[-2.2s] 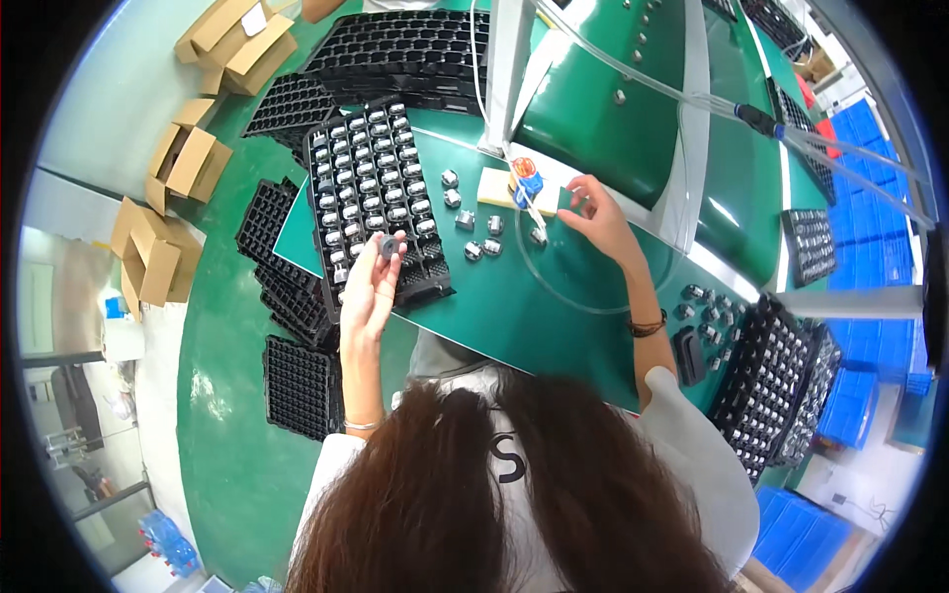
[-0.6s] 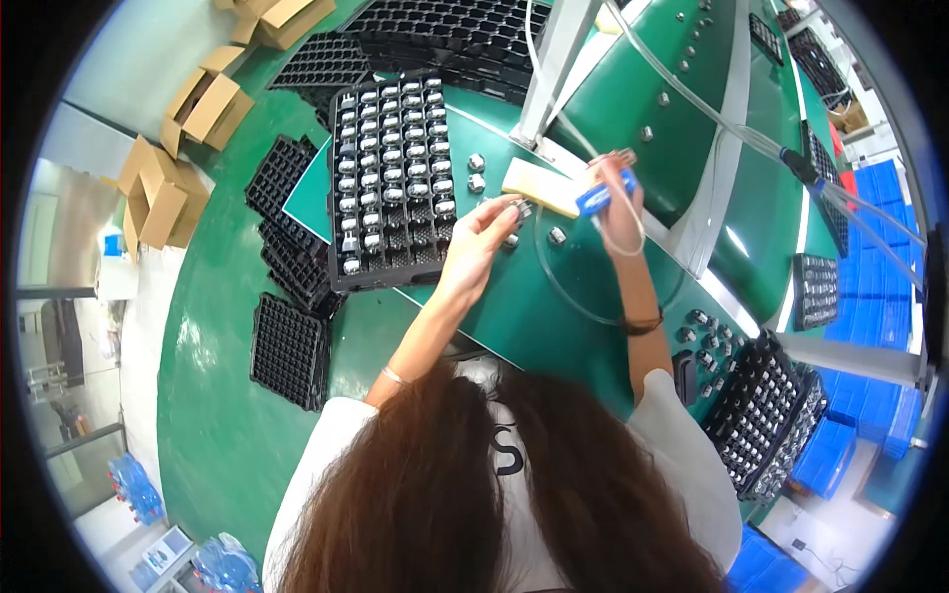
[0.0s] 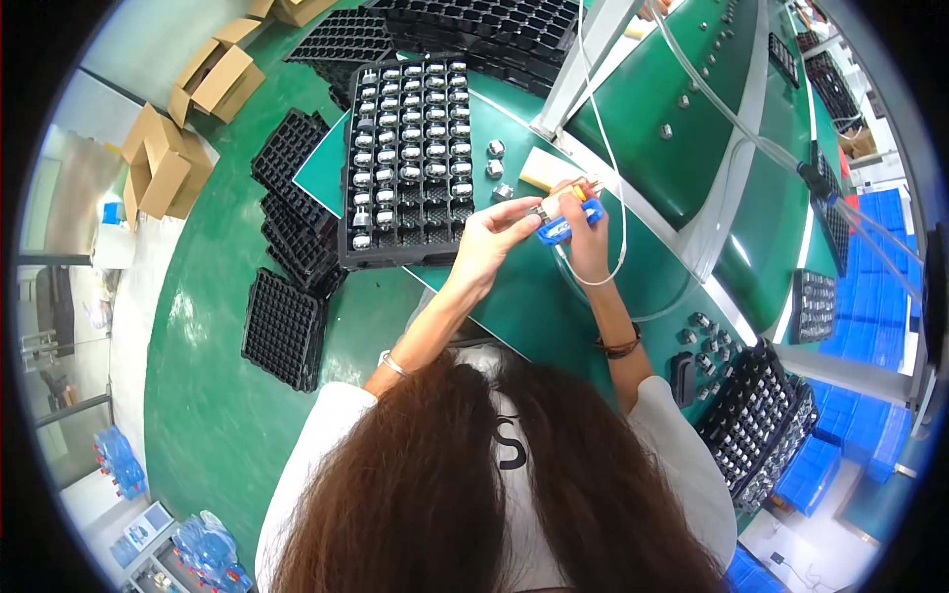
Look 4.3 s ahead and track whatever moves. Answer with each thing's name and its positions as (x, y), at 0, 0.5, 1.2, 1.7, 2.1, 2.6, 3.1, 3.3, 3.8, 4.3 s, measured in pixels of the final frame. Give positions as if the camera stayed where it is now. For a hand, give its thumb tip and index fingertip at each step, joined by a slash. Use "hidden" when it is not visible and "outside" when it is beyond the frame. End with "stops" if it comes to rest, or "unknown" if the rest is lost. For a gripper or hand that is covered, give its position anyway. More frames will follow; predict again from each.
blue and orange tethered hand tool: (571, 213) (584, 175) (578, 176) (673, 140) (683, 140) (578, 209) (596, 181) (593, 174) (579, 175) (648, 142)
small gray and silver plug part: (541, 213) hidden hidden hidden hidden (680, 125) stops
small gray and silver plug part: (384, 216) (385, 215) (385, 203) (457, 207) (521, 198) (548, 205) hidden hidden hidden hidden
small gray and silver plug part: (360, 242) (360, 242) (360, 242) (360, 242) (360, 242) (360, 242) (360, 242) (360, 242) (363, 225) (488, 217)
left hand: (538, 221)/(538, 202) (392, 220)/(388, 204) (367, 198)/(380, 198) (444, 200)/(455, 189) (505, 193)/(517, 186) (544, 211)/(547, 198) (442, 222)/(437, 200) (366, 246)/(363, 233) (343, 236)/(344, 234) (461, 208)/(482, 204)
right hand: (562, 199)/(557, 194) (564, 167)/(578, 163) (558, 200)/(586, 163) (654, 129)/(670, 127) (670, 129)/(687, 133) (576, 193)/(567, 186) (575, 176)/(579, 172) (567, 173)/(586, 163) (580, 212)/(606, 184) (631, 133)/(642, 132)

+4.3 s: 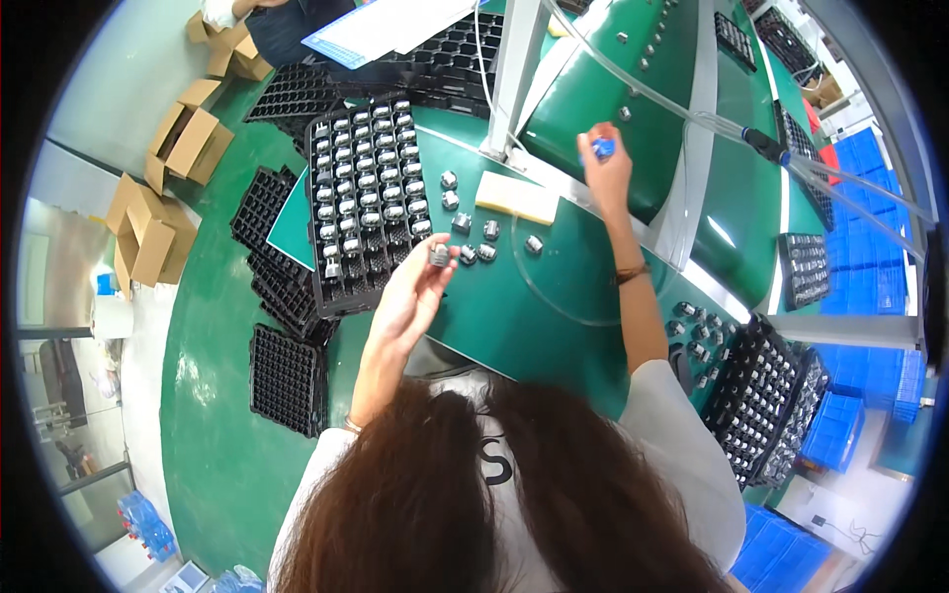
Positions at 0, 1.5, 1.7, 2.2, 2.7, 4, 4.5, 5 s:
blue and orange tethered hand tool: (603, 144) (524, 231) (512, 236) (527, 195) (511, 197) (511, 197) (511, 197) (539, 198)
small gray and silver plug part: (440, 255) (501, 234) (493, 233) hidden hidden hidden hidden hidden
small gray and silver plug part: (332, 270) (332, 270) (332, 270) (334, 265) (333, 272) hidden hidden (317, 185)
left hand: (423, 246)/(444, 238) (499, 238)/(499, 218) (493, 240)/(493, 217) (336, 273)/(328, 259) (333, 285)/(322, 272) (70, 278)/(50, 239) (101, 273)/(85, 230) (299, 196)/(306, 165)
right hand: (584, 138)/(596, 135) (524, 215)/(514, 210) (513, 224)/(506, 215) (515, 196)/(532, 185) (563, 235)/(584, 207) unknown

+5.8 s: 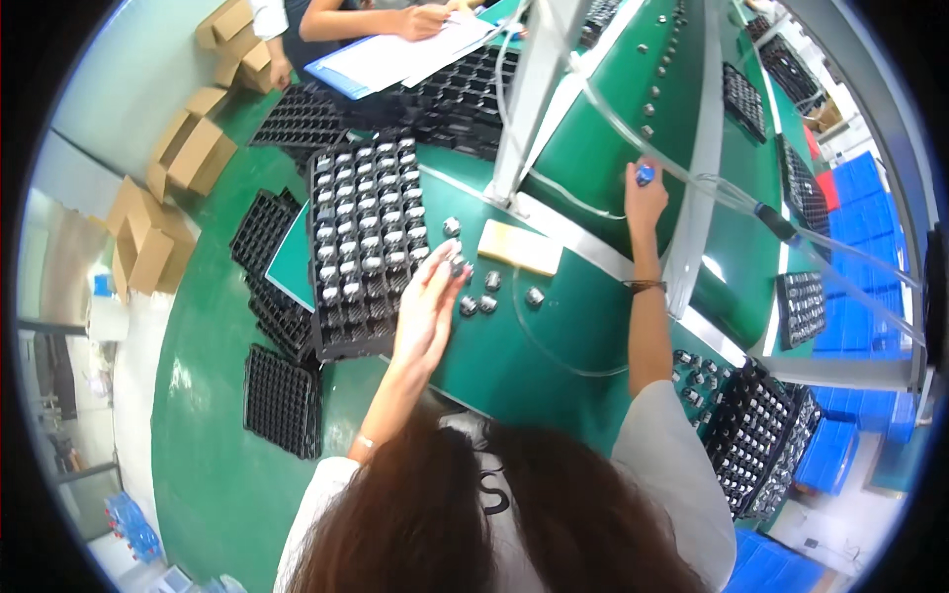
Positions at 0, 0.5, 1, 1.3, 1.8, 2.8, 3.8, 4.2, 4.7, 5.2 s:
blue and orange tethered hand tool: (645, 173) (540, 264) (527, 287) (536, 262) (532, 268) (592, 330) (567, 325) (560, 327) (544, 240) (537, 235)
small gray and silver plug part: (457, 264) (495, 269) (498, 286) (468, 269) (462, 272) (525, 321) (541, 326) (537, 323) hidden hidden
left hand: (445, 265)/(450, 245) (488, 284)/(487, 258) (490, 306)/(490, 279) (464, 299)/(458, 265) (446, 308)/(448, 282) (479, 352)/(498, 318) (501, 356)/(509, 324) (500, 359)/(504, 320) (353, 299)/(347, 283) (345, 288)/(345, 278)
right hand: (631, 166)/(646, 163) (542, 247)/(530, 243) (516, 283)/(506, 272) (526, 253)/(520, 249) (530, 250)/(511, 252) (620, 313)/(580, 278) (577, 308)/(551, 285) (554, 325)/(532, 294) (527, 237)/(535, 229) (533, 267)/(558, 229)

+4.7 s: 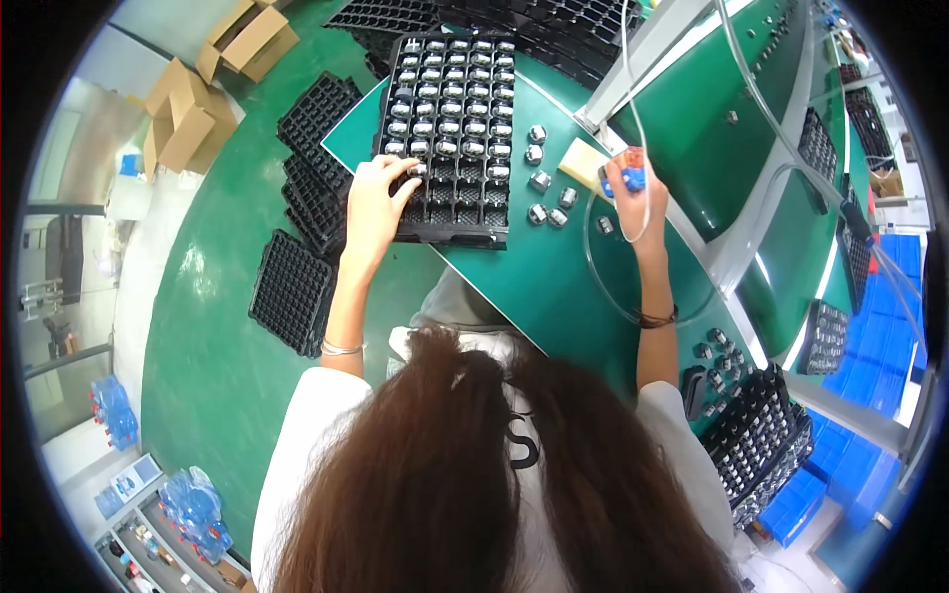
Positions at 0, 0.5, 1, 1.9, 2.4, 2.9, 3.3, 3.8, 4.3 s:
blue and orange tethered hand tool: (626, 175) (620, 170) (658, 153) (630, 192) (624, 202) (636, 183) (618, 174) (629, 161) (721, 153)
small gray and silver plug part: (417, 169) (416, 164) (478, 172) (584, 183) (588, 197) hidden hidden hidden hidden
small gray and silver plug part: (391, 167) (391, 167) (391, 167) (391, 167) (391, 167) (389, 167) (388, 167) (426, 160) (547, 178)
left hand: (416, 179)/(414, 161) (409, 168)/(411, 158) (460, 162)/(477, 156) (577, 185)/(583, 179) (579, 200)/(583, 189) (428, 170)/(422, 146) (384, 174)/(386, 164) (411, 152)/(430, 151) (537, 177)/(544, 167)
right hand: (613, 166)/(621, 162) (609, 197)/(640, 170) (638, 143)/(651, 140) (630, 179)/(622, 169) (621, 192)/(613, 178) (621, 171)/(625, 173) (603, 201)/(639, 176) (610, 153)/(628, 148) (705, 142)/(720, 149)

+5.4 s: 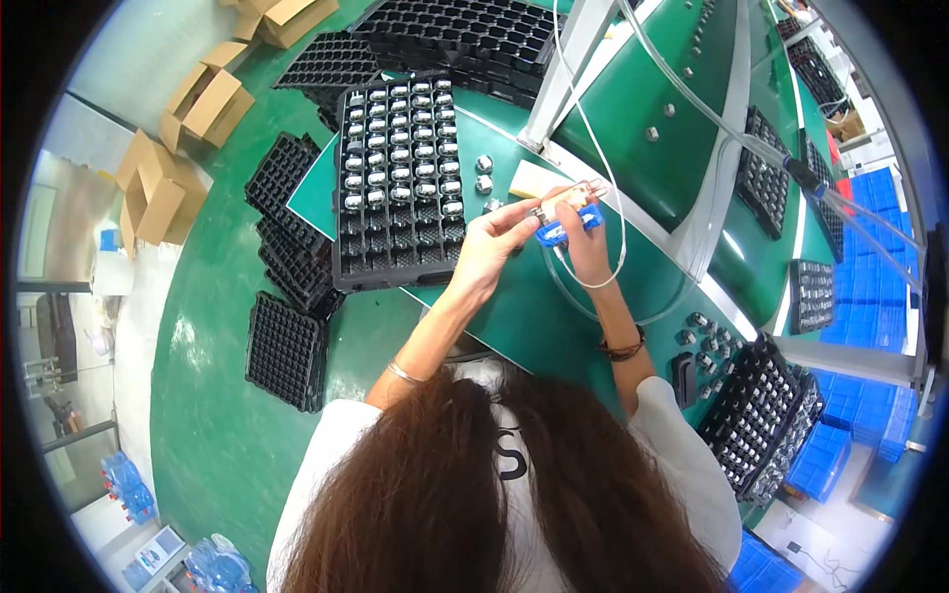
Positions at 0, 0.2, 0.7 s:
blue and orange tethered hand tool: (569, 216) (578, 184) (566, 179)
left hand: (535, 220)/(537, 201) (501, 203)/(497, 182) (474, 215)/(493, 217)
right hand: (563, 204)/(553, 198) (561, 177)/(567, 177) (597, 221)/(638, 191)

